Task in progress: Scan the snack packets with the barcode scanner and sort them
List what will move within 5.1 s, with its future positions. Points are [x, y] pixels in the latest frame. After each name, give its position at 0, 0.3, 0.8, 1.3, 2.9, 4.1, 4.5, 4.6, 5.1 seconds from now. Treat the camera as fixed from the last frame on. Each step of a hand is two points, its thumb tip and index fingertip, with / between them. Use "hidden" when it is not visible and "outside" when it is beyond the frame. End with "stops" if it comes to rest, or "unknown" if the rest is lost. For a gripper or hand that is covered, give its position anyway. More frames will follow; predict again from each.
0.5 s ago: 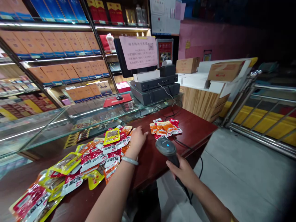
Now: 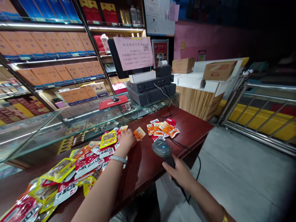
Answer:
gray handheld barcode scanner: [165, 154] [164, 149] [164, 148] [167, 148] [163, 149] [151, 156] [150, 153] [150, 152] [151, 147]
small orange snack packet: [138, 134] [147, 133] [147, 134] [158, 128] hidden hidden hidden hidden hidden
small orange snack packet: [123, 130] [123, 130] [123, 130] hidden hidden [156, 130] hidden hidden hidden
yellow snack packet: [108, 139] [108, 139] [108, 139] [108, 139] [108, 139] [109, 139] [115, 134] [120, 133] [134, 137]
left hand: [137, 139]/[131, 133] [145, 139]/[140, 135] [149, 137]/[144, 135] [135, 132]/[128, 128] unknown
right hand: [162, 162]/[163, 160] [161, 157]/[162, 156] [159, 155]/[161, 155] [163, 155]/[166, 156] [160, 157]/[161, 156] [148, 166]/[150, 163] unknown

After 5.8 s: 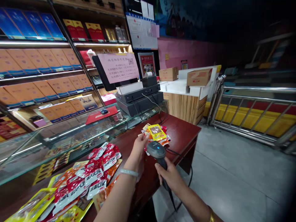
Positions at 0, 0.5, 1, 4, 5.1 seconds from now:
gray handheld barcode scanner: [158, 155] [151, 172] [148, 187] [161, 170] [148, 172]
long orange snack packet: [103, 195] [103, 195] [97, 207] [149, 131] [149, 131]
left hand: [152, 135]/[150, 133] [104, 193]/[99, 187] [106, 208]/[97, 202] [141, 160]/[136, 149] [131, 165]/[129, 165]
right hand: [153, 163]/[157, 166] [149, 184]/[151, 183] [147, 202]/[148, 197] [157, 182]/[157, 179] [145, 186]/[146, 182]

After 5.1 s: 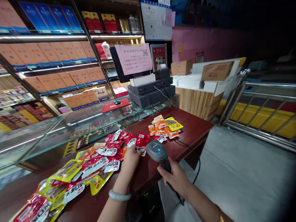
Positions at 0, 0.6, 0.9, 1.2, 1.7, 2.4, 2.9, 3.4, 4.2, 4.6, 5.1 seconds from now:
gray handheld barcode scanner: [160, 156] [163, 153] [169, 151] [167, 154] [157, 160] [162, 158] [162, 154] [173, 150] [154, 161] [151, 168] [151, 162]
red and white snack packet: [142, 142] [150, 136] [162, 124] [163, 126] [163, 126] [163, 126] [163, 126] hidden hidden hidden hidden
red and white snack packet: [129, 139] [129, 139] [129, 139] [129, 139] [129, 139] [141, 145] [144, 145] [152, 138] [162, 127] stops
small orange snack packet: [123, 152] [123, 152] [123, 152] [123, 152] [123, 152] [123, 152] [123, 152] [123, 152] [123, 152] [131, 153] [131, 141]
left hand: [142, 150]/[140, 150] [153, 141]/[151, 142] [160, 125]/[156, 123] [151, 142]/[148, 136] [137, 149]/[132, 140] [140, 151]/[133, 149] [144, 151]/[139, 150] unknown
right hand: [156, 166]/[157, 164] [161, 163]/[161, 161] [165, 160]/[166, 158] [164, 162]/[165, 162] [154, 170]/[154, 168] [159, 168]/[159, 165] [159, 164]/[160, 164] [169, 158]/[169, 156] [152, 171]/[155, 172] [150, 182]/[149, 176] unknown

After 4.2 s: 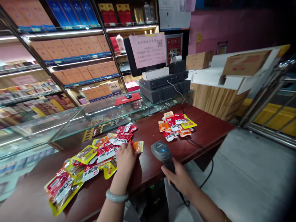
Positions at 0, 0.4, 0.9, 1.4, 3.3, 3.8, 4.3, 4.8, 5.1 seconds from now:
gray handheld barcode scanner: [164, 156] [160, 163] [161, 157] [162, 152] [168, 155] [165, 154] [167, 150] [168, 141] [168, 137]
small orange snack packet: [137, 147] [141, 145] [142, 134] [128, 135] [156, 123] stops
red and white snack packet: hidden hidden hidden hidden hidden [143, 140] [149, 136] [148, 136] [149, 130]
left hand: [138, 151]/[133, 143] [140, 150]/[134, 143] [139, 135]/[141, 134] [126, 131]/[131, 132] [142, 140]/[134, 132] [145, 141]/[137, 140] [149, 144]/[147, 140] [147, 140]/[144, 142] [150, 133]/[147, 135]
right hand: [161, 166]/[163, 167] [158, 176]/[157, 170] unknown

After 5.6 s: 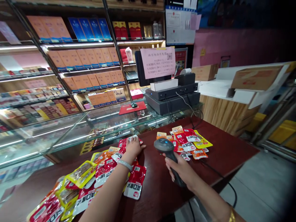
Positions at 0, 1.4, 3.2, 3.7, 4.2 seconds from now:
gray handheld barcode scanner: [167, 152] [171, 168] [176, 183] [177, 185] [174, 187]
red and white snack packet: hidden [148, 146] [168, 147] hidden hidden
red and white snack packet: [135, 181] [135, 181] [156, 168] [168, 146] [168, 146]
small orange snack packet: [132, 160] [132, 160] [132, 160] [132, 160] [148, 172]
left hand: [144, 145]/[139, 138] [149, 142]/[146, 142] [155, 174]/[151, 169] [145, 169]/[137, 157] [145, 178]/[139, 173]
right hand: [164, 157]/[164, 157] [167, 179]/[169, 178] [172, 201]/[171, 193] [174, 200]/[176, 196] [172, 204]/[172, 197]

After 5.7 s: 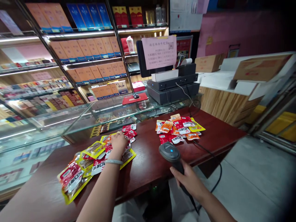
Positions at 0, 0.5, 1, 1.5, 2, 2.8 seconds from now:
gray handheld barcode scanner: [172, 157] [170, 154] [172, 153] [170, 155] [169, 156] [167, 152]
red and white snack packet: [129, 135] [149, 140] [155, 138] [158, 140] [158, 140] hidden
left hand: [126, 138]/[122, 136] [147, 145]/[143, 144] [156, 142]/[152, 141] [132, 150]/[126, 141] [122, 148]/[113, 141] [150, 145]/[147, 149]

